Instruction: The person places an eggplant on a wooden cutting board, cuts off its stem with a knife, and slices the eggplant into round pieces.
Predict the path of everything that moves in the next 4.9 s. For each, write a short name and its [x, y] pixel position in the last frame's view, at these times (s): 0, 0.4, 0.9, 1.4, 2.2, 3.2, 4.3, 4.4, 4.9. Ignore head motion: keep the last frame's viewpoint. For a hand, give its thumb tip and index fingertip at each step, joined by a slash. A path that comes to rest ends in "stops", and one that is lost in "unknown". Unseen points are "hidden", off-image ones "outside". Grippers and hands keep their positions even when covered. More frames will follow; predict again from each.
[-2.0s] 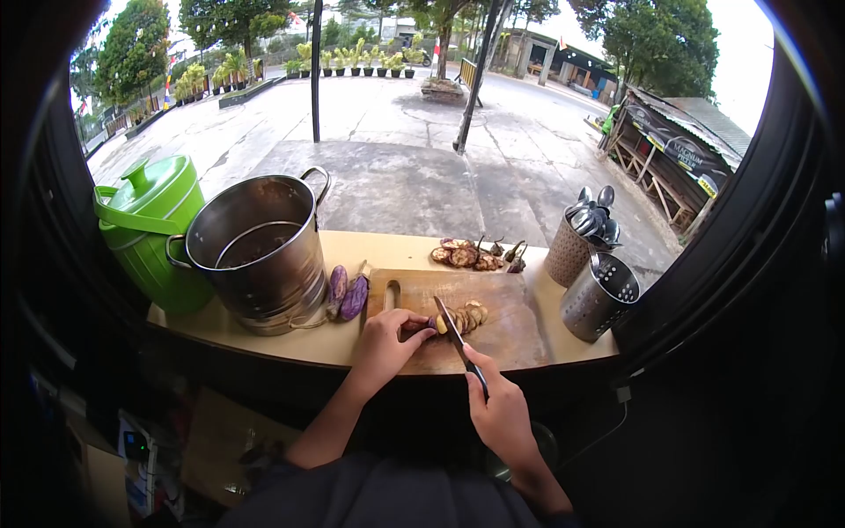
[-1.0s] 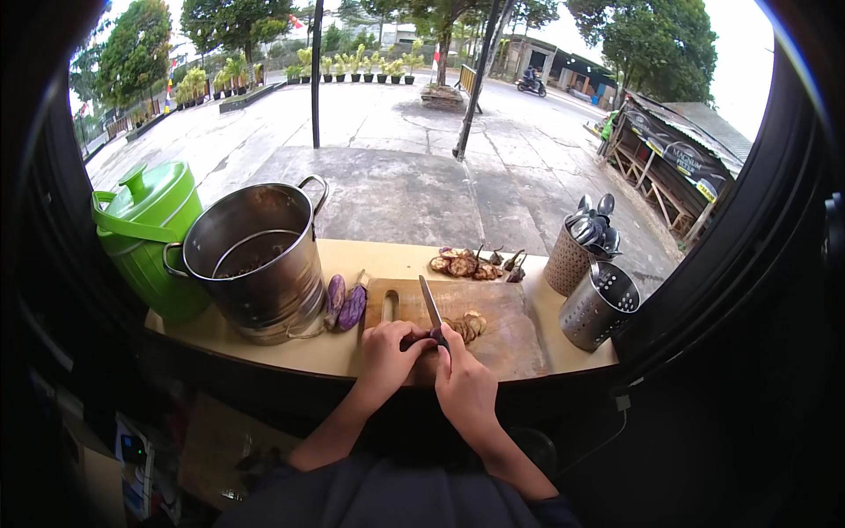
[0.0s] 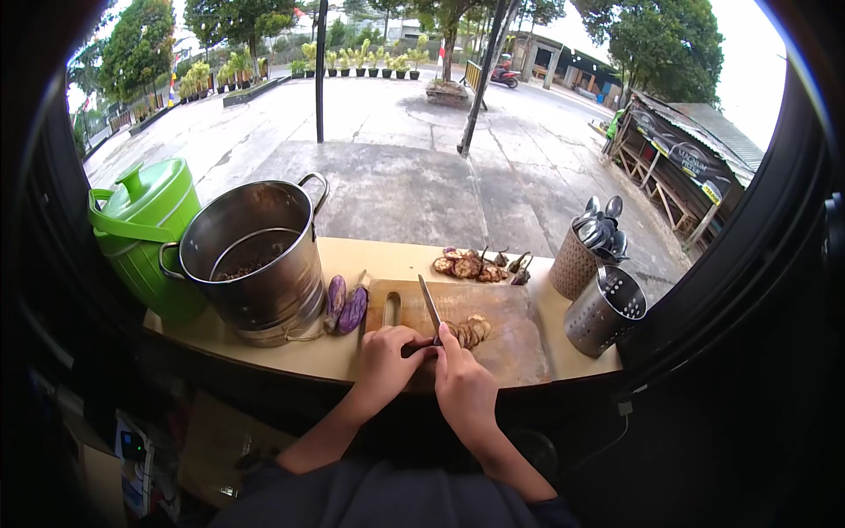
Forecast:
black-handled kitchen knife: [436, 319] [436, 323] [440, 333] [443, 335] [436, 329] [436, 332] [438, 349] [435, 341] [449, 357]
right hand: [439, 354]/[444, 328] [439, 358]/[445, 329] [446, 375]/[453, 347] [449, 377]/[455, 351] [440, 364]/[446, 334] [444, 370]/[448, 344] [448, 389]/[450, 362] [442, 379]/[445, 353] [459, 382]/[463, 361]

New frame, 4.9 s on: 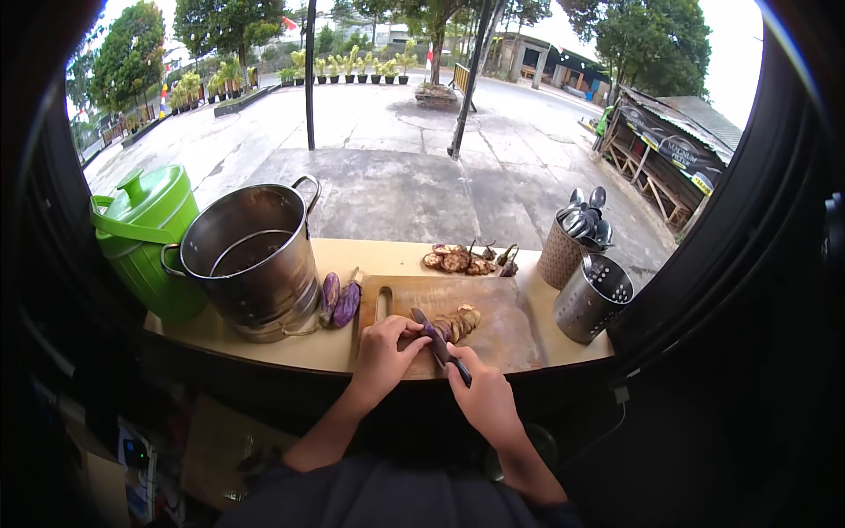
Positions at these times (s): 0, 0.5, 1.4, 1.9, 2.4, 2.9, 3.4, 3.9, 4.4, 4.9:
black-handled kitchen knife: [440, 345] [434, 348] [453, 339] [480, 323] [465, 336] [459, 356] [458, 351] [454, 347] [463, 344] [454, 340]
pile of pale round eggplant slices: [458, 323] [458, 323] [468, 317] [488, 304] stops
left hand: [424, 338]/[417, 330] [422, 337]/[414, 326] [421, 346]/[423, 337] [423, 342]/[423, 329] [435, 335]/[433, 324] stops
right hand: [450, 368]/[453, 348] [443, 369]/[447, 349] [461, 361]/[467, 339] [491, 343]/[500, 332] [473, 365]/[482, 343] [466, 385]/[467, 356] [465, 374]/[464, 351] [463, 372]/[463, 349] [466, 374]/[476, 345] [459, 367]/[464, 344]

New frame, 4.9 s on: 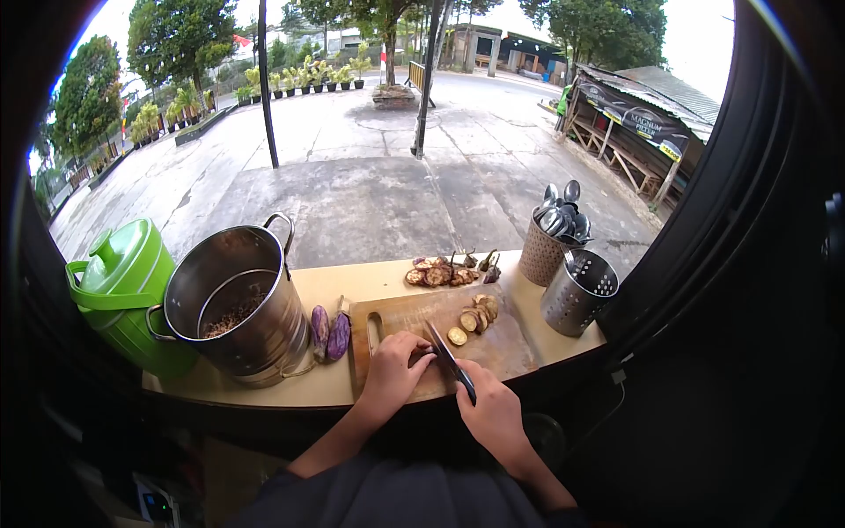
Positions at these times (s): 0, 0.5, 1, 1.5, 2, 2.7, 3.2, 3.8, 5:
black-handled kitchen knife: [450, 359] [436, 343] [429, 332] [427, 328] [428, 335] [435, 343] [437, 349] [430, 337] [427, 334]
right hand: [460, 384]/[461, 361] [443, 365]/[444, 345] [439, 357]/[438, 337] [437, 354]/[436, 334] [441, 359]/[437, 340] [446, 368]/[446, 347] [448, 378]/[449, 355] [440, 365]/[440, 342] [436, 362]/[435, 340]

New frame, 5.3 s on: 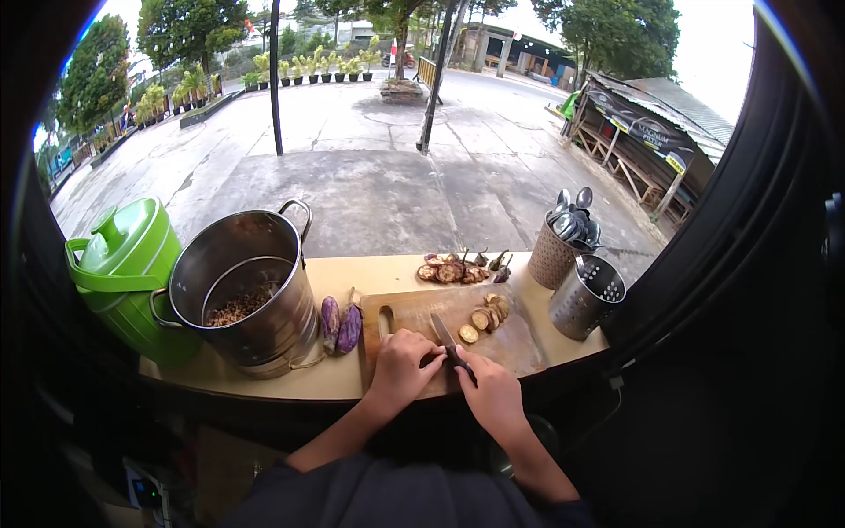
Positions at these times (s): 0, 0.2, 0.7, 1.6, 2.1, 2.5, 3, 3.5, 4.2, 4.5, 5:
black-handled kitchen knife: [450, 346] [453, 340] [445, 341] [439, 332] [447, 340] [447, 340] [444, 342] [437, 327] [440, 338] [444, 339] [446, 344]
right hand: [459, 370]/[462, 348] [459, 362]/[461, 340] [452, 373]/[453, 350] [448, 366]/[447, 343] [455, 359]/[455, 340] [457, 368]/[457, 343] [452, 374]/[453, 350] [444, 358]/[444, 334] [449, 370]/[449, 347] [450, 357]/[452, 337] [453, 371]/[454, 346]

